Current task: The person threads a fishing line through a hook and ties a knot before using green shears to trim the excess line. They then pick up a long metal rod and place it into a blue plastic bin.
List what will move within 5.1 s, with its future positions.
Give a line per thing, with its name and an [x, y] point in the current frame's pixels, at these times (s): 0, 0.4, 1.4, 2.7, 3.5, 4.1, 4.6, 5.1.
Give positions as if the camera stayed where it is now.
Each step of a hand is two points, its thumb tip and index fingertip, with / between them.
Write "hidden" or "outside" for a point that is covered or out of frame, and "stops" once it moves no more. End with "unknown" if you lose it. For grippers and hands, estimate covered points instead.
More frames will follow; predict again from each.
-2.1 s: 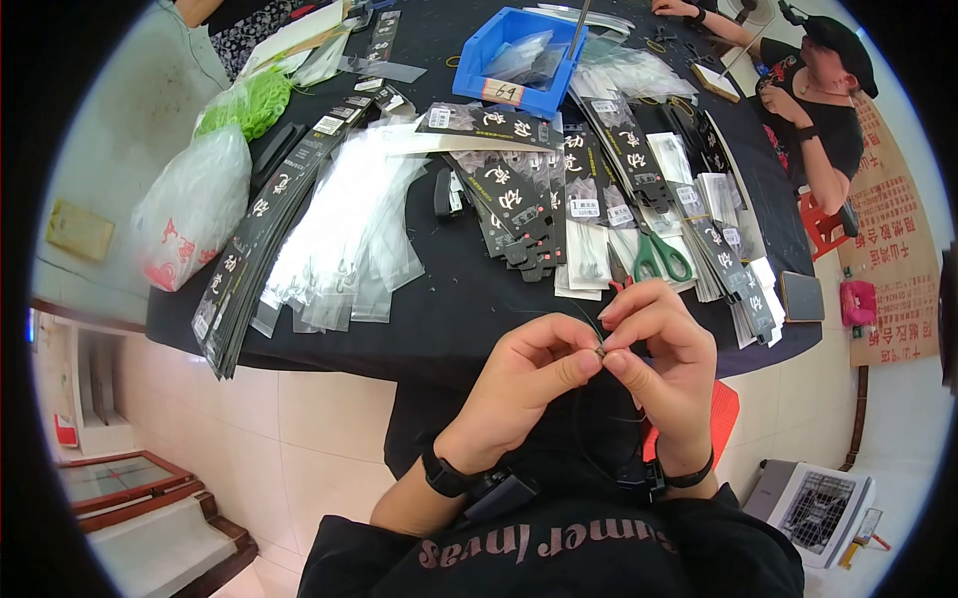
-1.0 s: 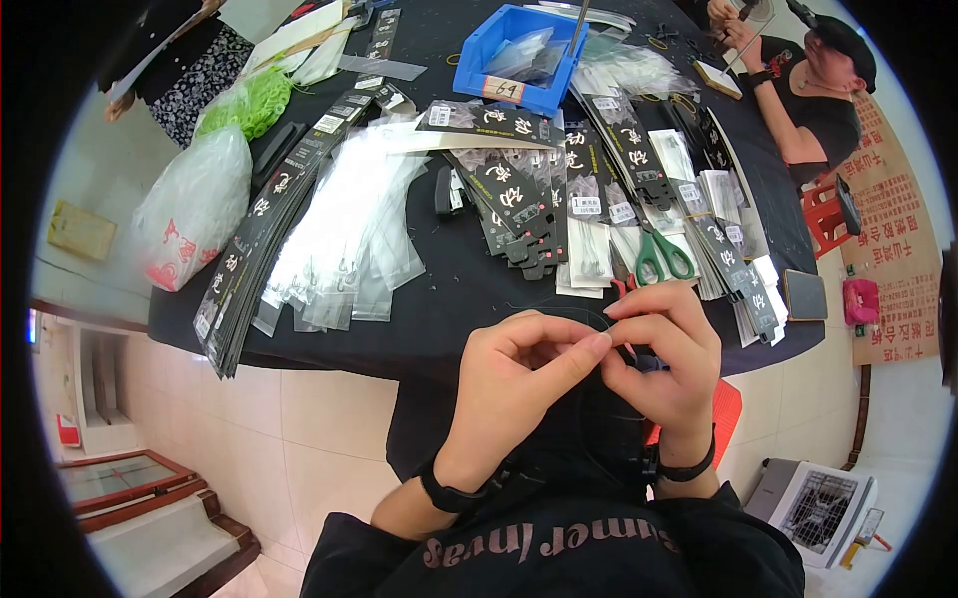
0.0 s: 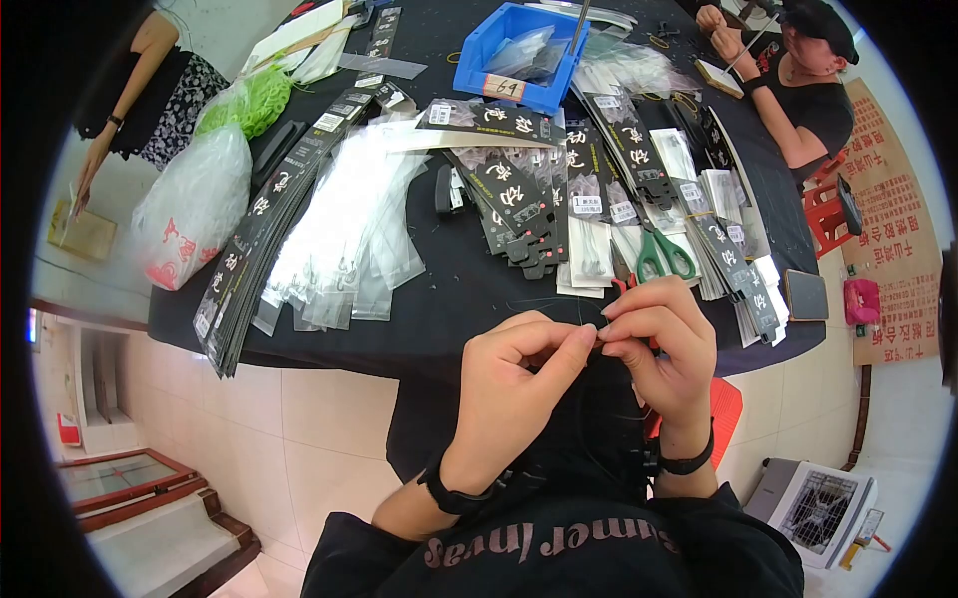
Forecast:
fishing hooks with green line: [596, 333] [597, 336] [597, 368] [620, 362] stops
left hand: [588, 336]/[588, 337] [585, 335]/[585, 336] [562, 376]/[532, 304] [602, 368]/[596, 363] [590, 354]/[583, 351] [596, 356]/[587, 359] [598, 361]/[589, 361] [599, 364]/[590, 364]
right hand: [596, 349]/[612, 330] [594, 352]/[611, 331] [608, 375]/[627, 360] [614, 371]/[634, 348] unknown

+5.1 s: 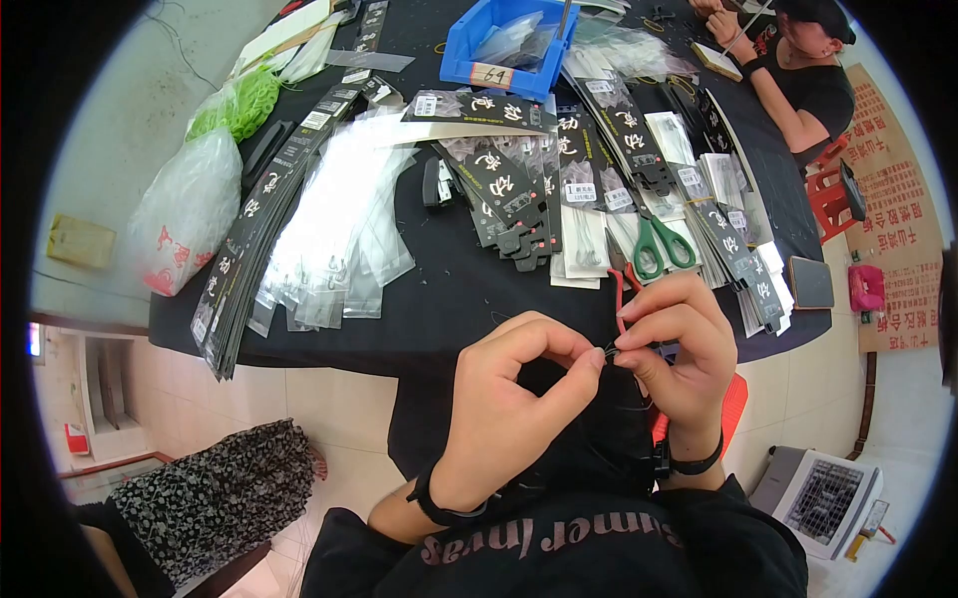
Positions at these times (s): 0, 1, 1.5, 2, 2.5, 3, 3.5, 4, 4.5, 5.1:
fishing hooks with green line: [611, 353] [640, 346] [643, 371] [681, 338] [685, 360] [659, 346] [644, 349] [639, 342] [640, 339] [651, 343]
left hand: [593, 359]/[583, 359] [542, 368]/[535, 294] [580, 380]/[609, 323] [523, 450]/[523, 460] [563, 399]/[588, 311] [636, 354]/[635, 333] [630, 354]/[626, 352] [626, 349]/[621, 348] [622, 344]/[618, 343] [620, 336]/[633, 333]
right hand: [606, 362]/[624, 335] [648, 345]/[664, 333] [652, 383]/[669, 359] [715, 309]/[712, 309] [703, 339]/[710, 346] [665, 332]/[681, 332] [644, 342]/[663, 337] [635, 340]/[653, 328] [646, 338]/[659, 320] [657, 324]/[667, 328]

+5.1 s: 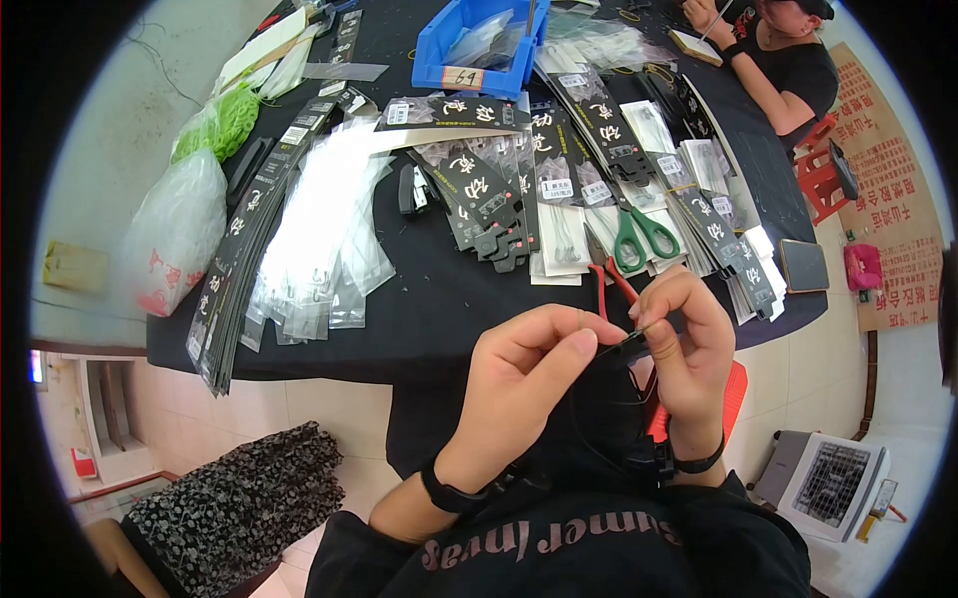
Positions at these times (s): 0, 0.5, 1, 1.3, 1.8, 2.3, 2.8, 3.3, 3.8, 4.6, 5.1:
fishing hooks with green line: [630, 338] [626, 354] [627, 358] [623, 358] [582, 340] [597, 358] [647, 315] [701, 329] [676, 333] [629, 343] [619, 331]
left hand: [596, 333]/[611, 329] [623, 364]/[628, 386] [619, 361]/[624, 396] [612, 366]/[618, 396] [572, 351]/[583, 378] [584, 368]/[588, 395] [553, 330]/[586, 291] [598, 490]/[609, 478] [601, 404]/[606, 312] [613, 357]/[621, 363] [605, 345]/[615, 349]
right hand: [636, 319]/[648, 321] [625, 338]/[640, 336] [624, 340]/[640, 338] [620, 345]/[637, 340] [643, 319]/[648, 303] [603, 355]/[610, 341] [670, 299]/[674, 305] [726, 288]/[731, 294] [699, 310]/[706, 316] [629, 331]/[642, 329] [625, 326]/[635, 309]

